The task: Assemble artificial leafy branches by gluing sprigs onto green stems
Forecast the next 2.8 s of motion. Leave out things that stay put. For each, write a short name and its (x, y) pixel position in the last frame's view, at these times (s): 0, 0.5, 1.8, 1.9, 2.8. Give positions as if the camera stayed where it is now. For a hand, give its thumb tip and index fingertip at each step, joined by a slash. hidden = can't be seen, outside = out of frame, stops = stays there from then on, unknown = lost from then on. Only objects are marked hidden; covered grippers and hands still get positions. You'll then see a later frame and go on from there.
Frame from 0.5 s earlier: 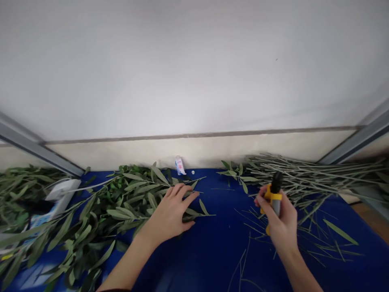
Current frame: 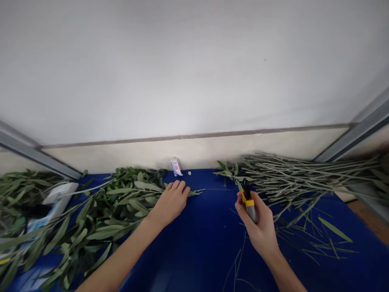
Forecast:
yellow and grey cutting pliers: (249, 202) (249, 200) (256, 196) (262, 198) (254, 221)
bunch of artificial leafy sprigs: (140, 203) (133, 184) (203, 210) (205, 211) (198, 242)
left hand: (182, 196)/(187, 193) (180, 185)/(194, 178) (206, 247)/(201, 185) (206, 237)/(207, 184) (193, 254)/(200, 198)
right hand: (238, 201)/(237, 198) (238, 201)/(238, 197) (247, 199)/(248, 194) (252, 202)/(253, 200) (248, 211)/(249, 203)

